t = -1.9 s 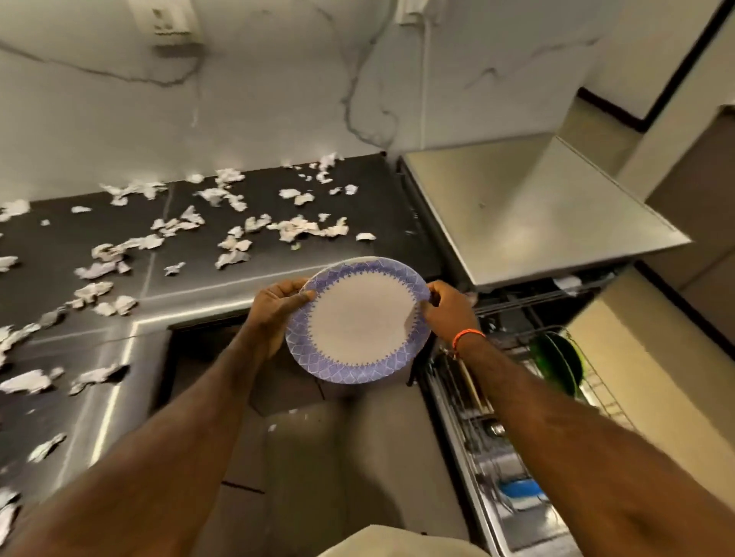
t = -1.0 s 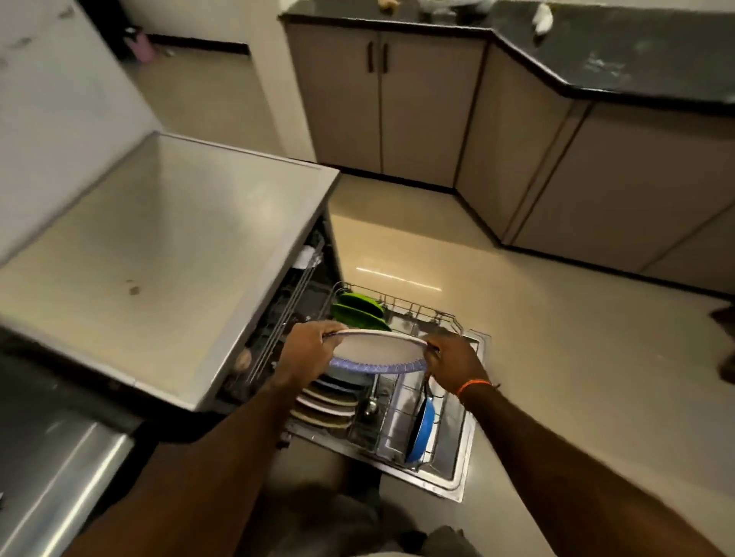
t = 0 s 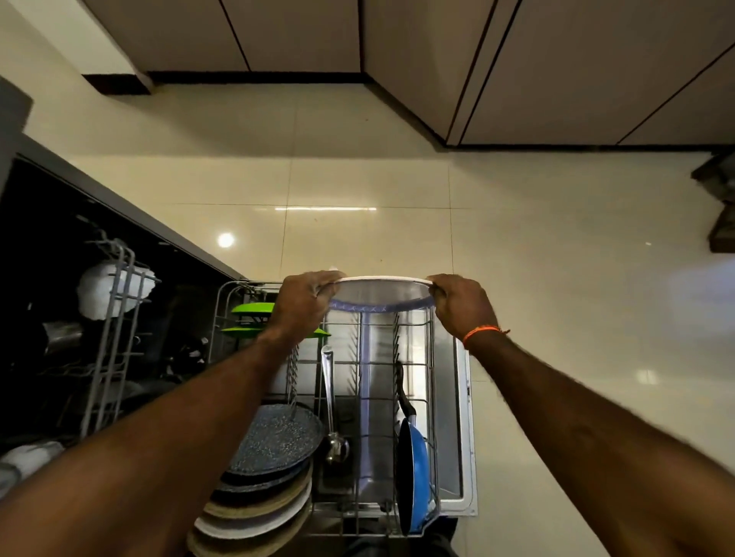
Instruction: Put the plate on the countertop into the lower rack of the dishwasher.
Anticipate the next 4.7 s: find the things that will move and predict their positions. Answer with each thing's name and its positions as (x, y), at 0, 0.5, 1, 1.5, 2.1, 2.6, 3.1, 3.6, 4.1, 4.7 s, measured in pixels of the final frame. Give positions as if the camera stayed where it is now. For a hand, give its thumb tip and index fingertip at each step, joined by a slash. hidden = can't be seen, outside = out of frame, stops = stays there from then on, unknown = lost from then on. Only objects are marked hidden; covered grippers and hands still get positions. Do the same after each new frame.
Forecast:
left hand: (335, 287)/(340, 275) (329, 299)/(330, 271) (307, 368)/(296, 335) outside unknown
right hand: (440, 292)/(431, 291) (425, 305)/(428, 290) (399, 352)/(392, 318) outside unknown

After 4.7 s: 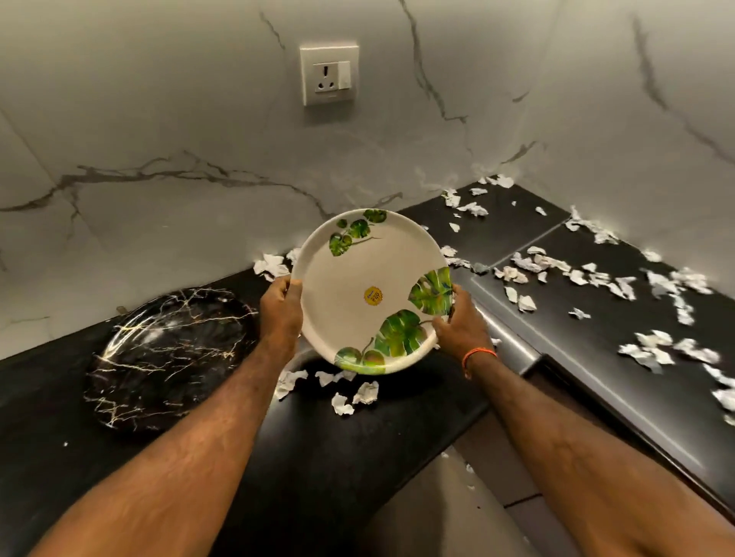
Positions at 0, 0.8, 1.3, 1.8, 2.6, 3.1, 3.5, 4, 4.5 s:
white plate with green leaf print: (372, 292) (669, 486) outside outside hidden hidden outside outside outside
left hand: (297, 281)/(306, 283) (607, 400)/(620, 406) outside outside outside outside outside outside outside
right hand: (434, 319)/(445, 291) outside outside outside unknown

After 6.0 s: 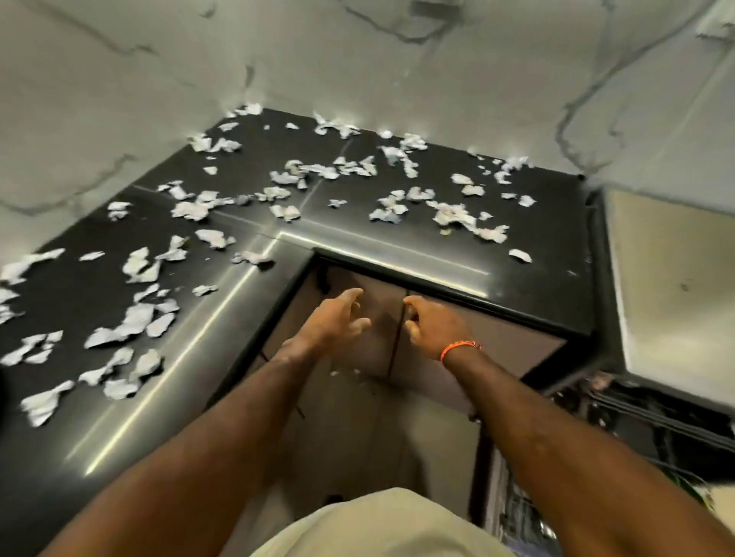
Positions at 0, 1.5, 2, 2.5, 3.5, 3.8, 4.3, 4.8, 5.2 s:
black marbled plate: hidden outside outside (4, 352) (410, 283) (519, 340) (679, 493) outside outside
left hand: (368, 323)/(357, 291) outside outside outside (382, 220)/(387, 213) (477, 278)/(484, 276) (686, 421)/(694, 417) outside outside
right hand: (407, 324)/(402, 304) outside outside (80, 306)/(69, 276) (478, 276)/(482, 270) (602, 375)/(606, 374) outside outside outside

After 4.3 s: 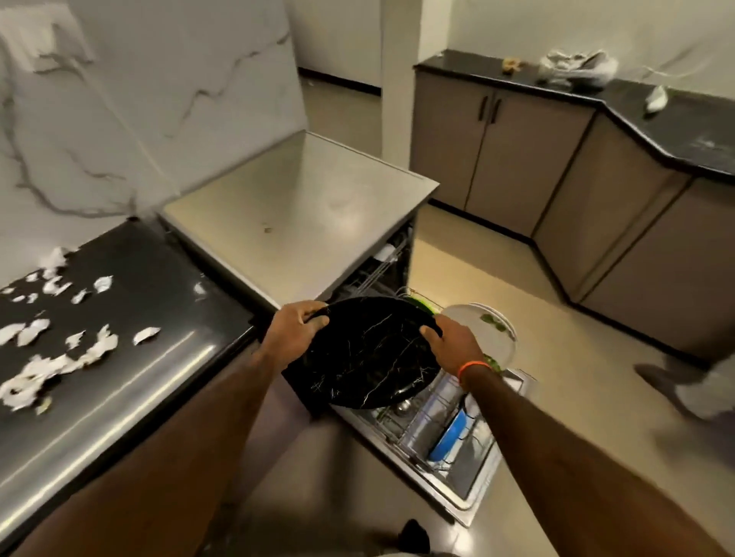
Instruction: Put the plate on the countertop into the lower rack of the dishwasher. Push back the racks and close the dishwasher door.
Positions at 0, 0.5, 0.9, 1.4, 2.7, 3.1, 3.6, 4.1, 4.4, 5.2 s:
black marbled plate: (372, 351) (461, 343) (485, 321) (480, 335) (466, 334) stops
left hand: (327, 322)/(328, 312) (431, 317)/(434, 315) (461, 302)/(465, 303) (460, 317)/(464, 315) (442, 320)/(434, 306) (430, 371)/(413, 359) (446, 456)/(422, 436) (503, 465)/(462, 450) (554, 448)/(511, 443) (487, 419)/(464, 407)
right hand: (423, 327)/(432, 321) (501, 361)/(496, 355) (516, 339)/(511, 333) (509, 349)/(506, 347) (497, 331)/(496, 317) (492, 346)/(478, 332) (502, 393)/(479, 373) (546, 391)/(516, 369) (582, 377)/(544, 355) (499, 390)/(482, 397)

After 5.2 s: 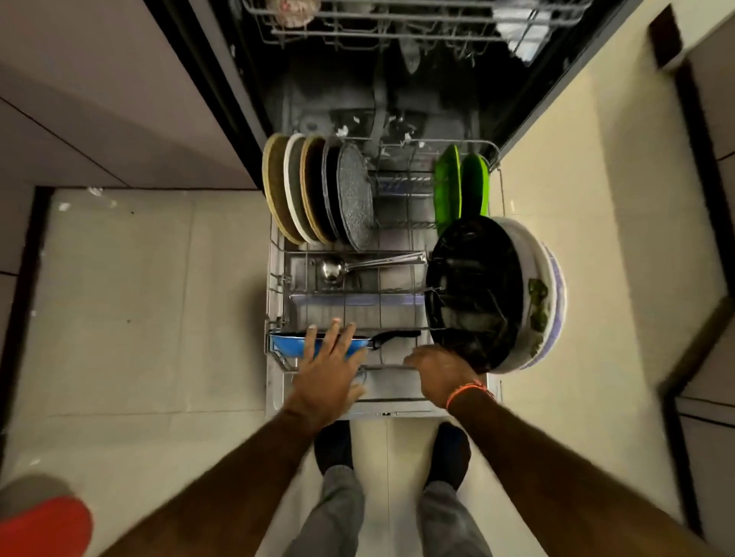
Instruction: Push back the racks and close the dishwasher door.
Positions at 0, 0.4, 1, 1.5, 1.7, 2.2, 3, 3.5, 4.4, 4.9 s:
lower wire dishwasher rack: (381, 258) (382, 234) (385, 139) (383, 112) (386, 99) (389, 95) (398, 146) (398, 146) (398, 146) hidden
silver dishwasher door: (385, 379) (385, 379) (385, 379) (385, 379) (385, 379) (385, 379) (385, 379) (387, 307) (409, 312) (443, 107)
left hand: (367, 383)/(364, 342) (361, 344)/(373, 327) (370, 212)/(375, 196) (369, 207)/(369, 153) (375, 190)/(371, 133) (367, 177)/(368, 114) (368, 337)/(359, 290) (374, 435)/(365, 379) (385, 427)/(380, 347) (405, 120)/outside
right hand: (429, 376)/(405, 357) (425, 332)/(397, 322) (423, 215)/(412, 202) (422, 169)/(409, 143) (420, 146)/(412, 125) (415, 131)/(410, 107) (435, 325)/(440, 301) (424, 398)/(475, 410) (498, 370)/(488, 389) (513, 129)/(553, 35)

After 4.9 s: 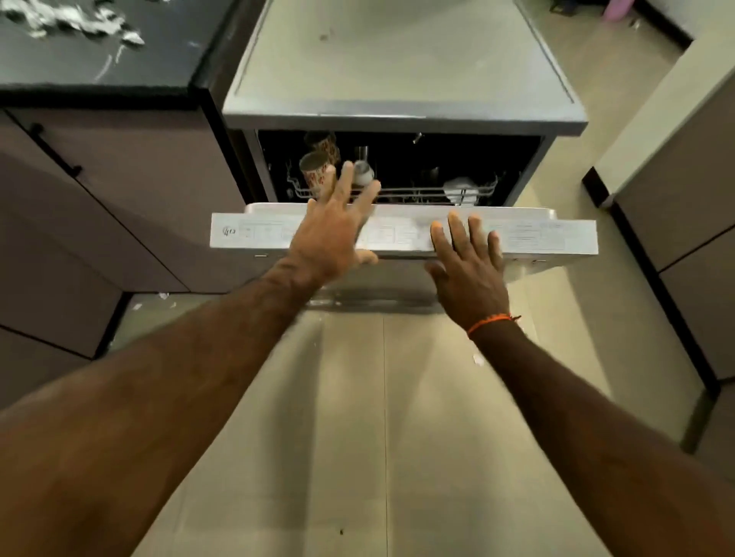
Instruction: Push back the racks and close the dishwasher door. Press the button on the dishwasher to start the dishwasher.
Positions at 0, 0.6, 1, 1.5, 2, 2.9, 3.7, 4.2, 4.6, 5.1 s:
silver dishwasher door: (396, 253) (397, 197) (402, 192) (381, 182) stops
left hand: (373, 261)/(371, 185) (378, 143)/(363, 79) (378, 143)/(365, 79) (373, 104)/(364, 94) (323, 11)/outside outside outside outside (253, 75)/(247, 12) (262, 210)/(266, 161)
right hand: (428, 264)/(440, 226) (427, 152)/(436, 89) (422, 140)/(434, 86) (405, 88)/(435, 95) (377, 9)/outside outside outside outside (320, 37)/(318, 3) (327, 192)/(321, 139)

